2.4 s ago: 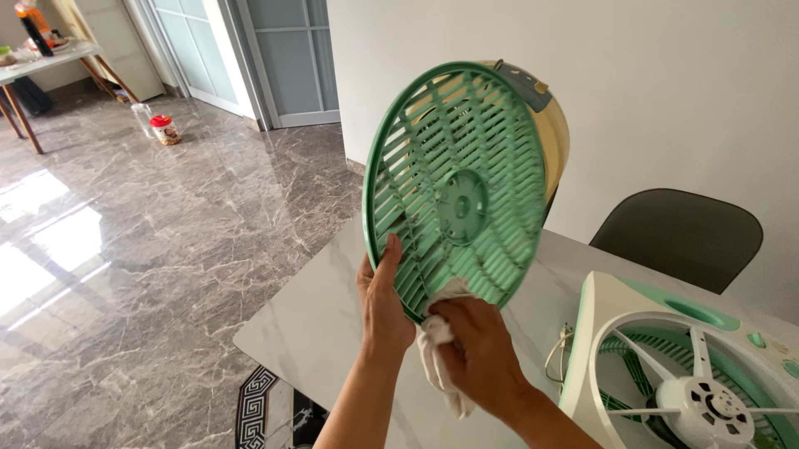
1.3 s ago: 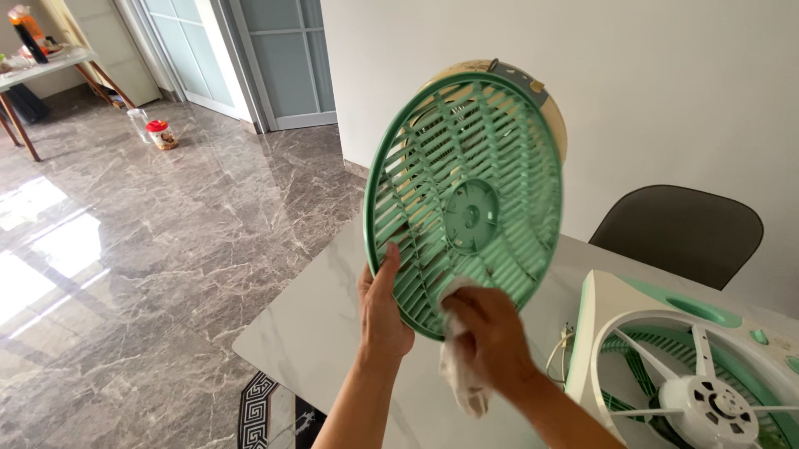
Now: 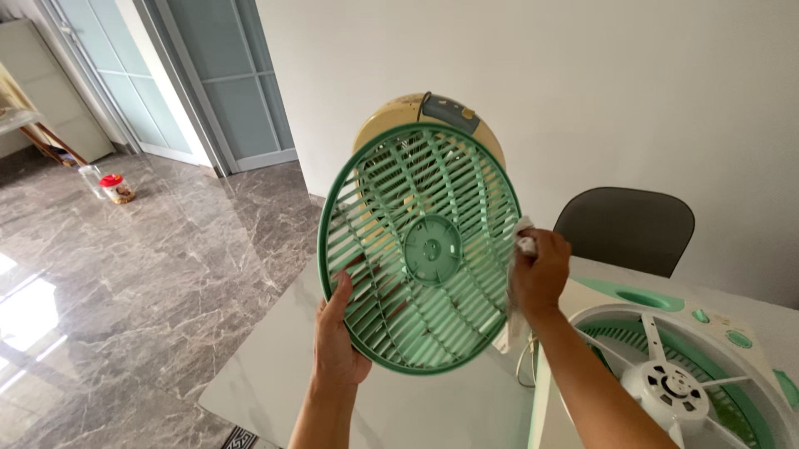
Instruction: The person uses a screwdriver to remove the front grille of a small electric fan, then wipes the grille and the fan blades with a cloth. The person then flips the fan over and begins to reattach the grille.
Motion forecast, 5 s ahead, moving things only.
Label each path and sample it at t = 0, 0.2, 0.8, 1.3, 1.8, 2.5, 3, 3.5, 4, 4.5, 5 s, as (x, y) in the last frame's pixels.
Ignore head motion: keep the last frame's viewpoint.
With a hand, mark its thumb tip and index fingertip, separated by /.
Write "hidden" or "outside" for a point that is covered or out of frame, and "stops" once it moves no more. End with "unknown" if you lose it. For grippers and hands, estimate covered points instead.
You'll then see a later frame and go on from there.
round green fan grille: (423, 248) (418, 247) (413, 252) (419, 264) (426, 268) (443, 278) (443, 281) (442, 280) (443, 264) (439, 262) (419, 255)
white wiping cloth: (518, 268) (482, 247) (469, 249) (507, 264) (483, 249) (429, 268) (451, 269) (455, 257) (387, 266) (370, 280) (413, 271)
left hand: (339, 276)/(362, 258) (338, 277)/(362, 261) (334, 275)/(358, 260) (339, 275)/(363, 264) (341, 278)/(365, 267) (364, 282)/(384, 273) (367, 285)/(386, 278) (353, 287)/(382, 281) (346, 277)/(386, 275) (346, 291)/(379, 280) (347, 296)/(379, 290)
right hand: (516, 259)/(508, 240) (503, 261)/(493, 243) (482, 258)/(479, 247) (462, 236)/(459, 220) (458, 215)/(455, 203) (434, 208)/(434, 190) (433, 195)/(442, 179) (428, 224)/(431, 214) (405, 272)/(402, 252) (391, 287)/(384, 266) (406, 287)/(408, 276)

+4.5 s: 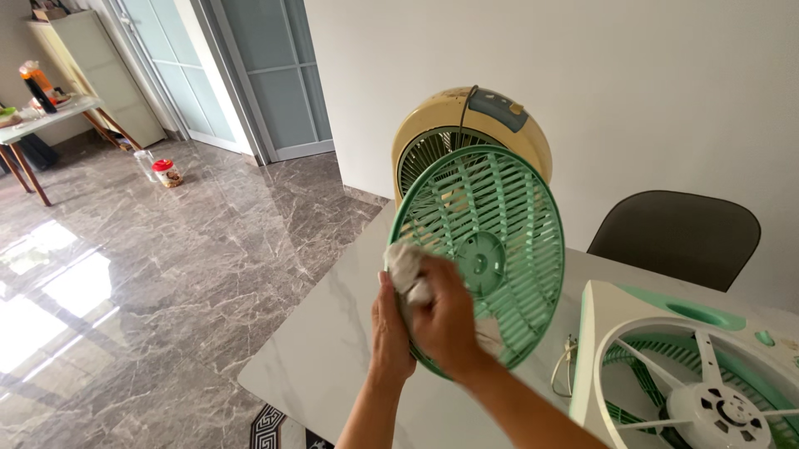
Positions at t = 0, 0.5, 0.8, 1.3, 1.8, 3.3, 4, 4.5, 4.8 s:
round green fan grille: (477, 261) (457, 252) (451, 248) (437, 248) (449, 265) (362, 340) (362, 337) (348, 337) (348, 337)
white wiping cloth: (408, 272) (450, 267) (418, 296) (433, 288) (458, 273) (434, 348) (428, 342) (425, 337) (453, 333)
left hand: (382, 281)/(414, 274) (383, 286)/(413, 283) (366, 284)/(399, 284) (344, 290)/(379, 274) (331, 289)/(376, 273) (277, 363)/(315, 349) (283, 355)/(306, 359) (296, 344)/(287, 347) (433, 325)/(433, 313)
right hand: (428, 281)/(423, 260) (441, 283)/(444, 271) (427, 315)/(427, 292) (442, 314)/(441, 288) (457, 303)/(443, 282) (439, 321)/(428, 317) (434, 315)/(423, 312) (436, 312)/(422, 307) (466, 310)/(447, 302)

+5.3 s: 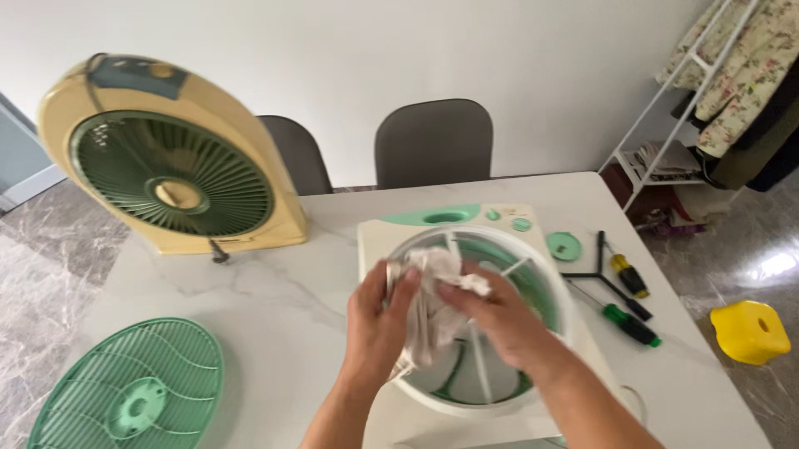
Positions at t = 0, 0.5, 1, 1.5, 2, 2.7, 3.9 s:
white wiping cloth: (431, 303) (557, 281) (455, 285) (494, 287) (494, 288) (499, 288) (460, 246)
left hand: (412, 270)/(413, 280) (478, 300)/(457, 272) (474, 337)/(440, 282) (475, 331)/(442, 281) (483, 330)/(448, 272) (486, 330)/(452, 278) (385, 270)/(381, 245)
right hand: (441, 288)/(429, 272) (558, 257)/(555, 246) (460, 302)/(460, 285) (499, 299)/(495, 282) (509, 299)/(497, 287) (516, 304)/(497, 286) (469, 253)/(458, 243)

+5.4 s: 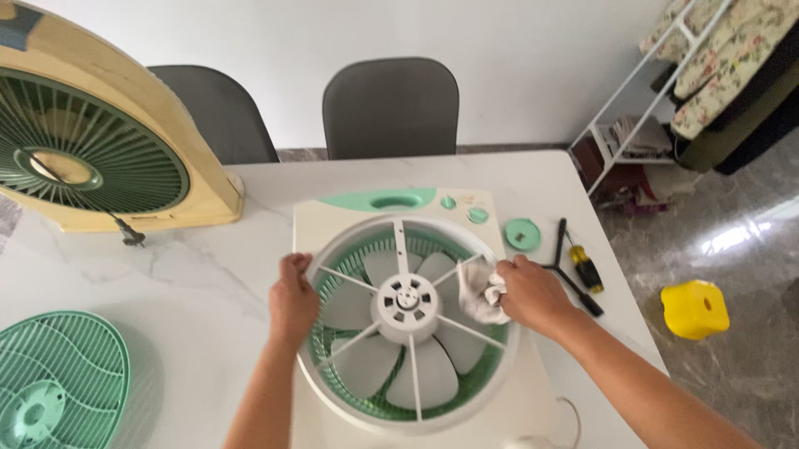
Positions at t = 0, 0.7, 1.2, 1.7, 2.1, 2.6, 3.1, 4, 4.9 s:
white wiping cloth: (481, 291) (449, 383) (344, 372) (294, 346) (358, 408) (373, 437) (337, 426) (319, 427) (276, 426)
left hand: (301, 278)/(300, 255) (300, 327)/(297, 294) (265, 319)/(296, 301) (251, 313)/(292, 301) (302, 332)/(292, 306) (301, 336)/(293, 309) (302, 335)/(292, 308) (298, 331)/(293, 307) (294, 333)/(314, 310)
right hand: (507, 294)/(504, 274) (466, 429)/(462, 395) (350, 413)/(357, 383) (311, 390)/(306, 355) outside/(377, 420) outside/(393, 438) outside/(367, 424) outside/(353, 422) (300, 448)/(284, 415)

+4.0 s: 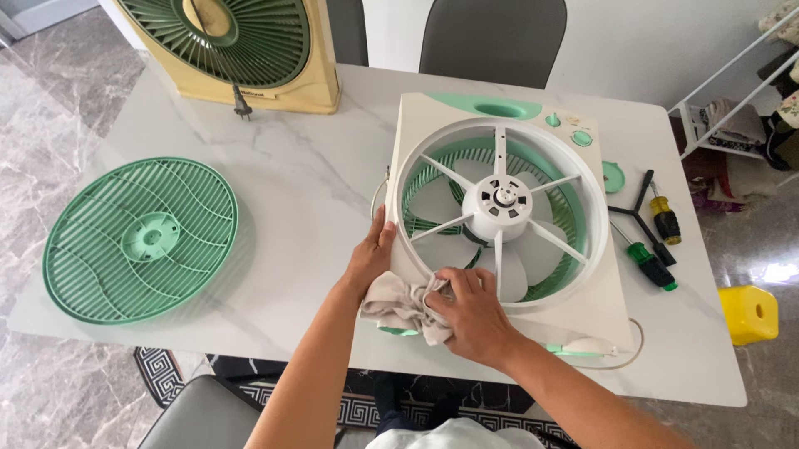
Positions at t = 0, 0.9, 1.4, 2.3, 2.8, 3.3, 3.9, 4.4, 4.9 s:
white wiping cloth: (403, 306) (369, 296) (376, 314) (511, 348) (564, 333) (579, 332) (579, 337) stops
left hand: (392, 224)/(382, 207) (386, 226)/(399, 215) (399, 243)/(381, 216) (516, 301)/(519, 263) (533, 338)/(526, 314) (542, 340)/(522, 320) stops
right hand: (448, 335)/(436, 306) (389, 316)/(376, 289) (410, 334)/(393, 304) (537, 351)/(535, 327) (597, 359)/(590, 337) (617, 360)/(613, 339) (612, 367)/(597, 353) (611, 365)/(593, 344) (608, 363)/(592, 343)

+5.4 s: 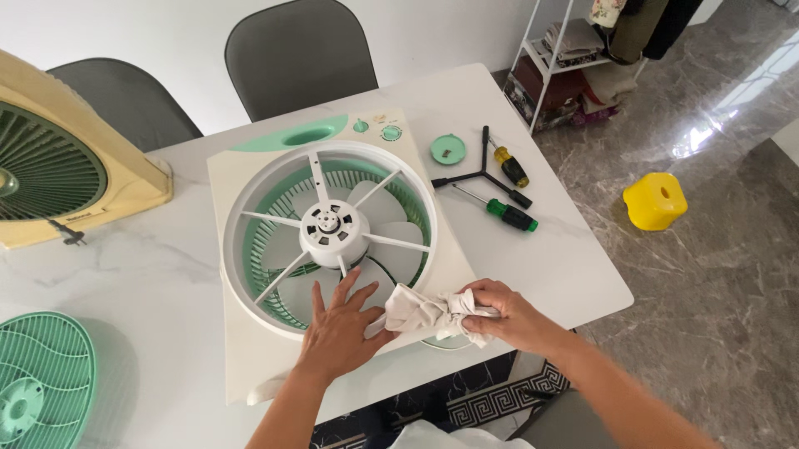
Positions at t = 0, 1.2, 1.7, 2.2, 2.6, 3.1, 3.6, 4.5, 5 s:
white wiping cloth: (434, 313) (440, 235) (427, 200) (374, 144) (287, 160) (299, 154) (420, 153) (440, 195) (428, 120)
white and green box fan: (333, 246) (333, 246) (333, 246) (333, 246) (333, 246) (333, 246) (333, 246) (334, 240) (279, 162)
left hand: (396, 336)/(385, 319) (351, 279)/(350, 267) (270, 213)/(230, 193) (269, 218)/(229, 196) (273, 220)/(221, 203) (267, 220)/(207, 204) (266, 218)/(223, 215) (246, 231)/(251, 246) (177, 171)/(181, 170)
right hand: (465, 324)/(456, 307) (452, 251)/(460, 230) (432, 203)/(442, 194) (383, 132)/(392, 131) (283, 163)/(291, 160) (306, 156)/(301, 154) (421, 154)/(427, 151) (433, 178)/(438, 197) (427, 91)/(420, 112)

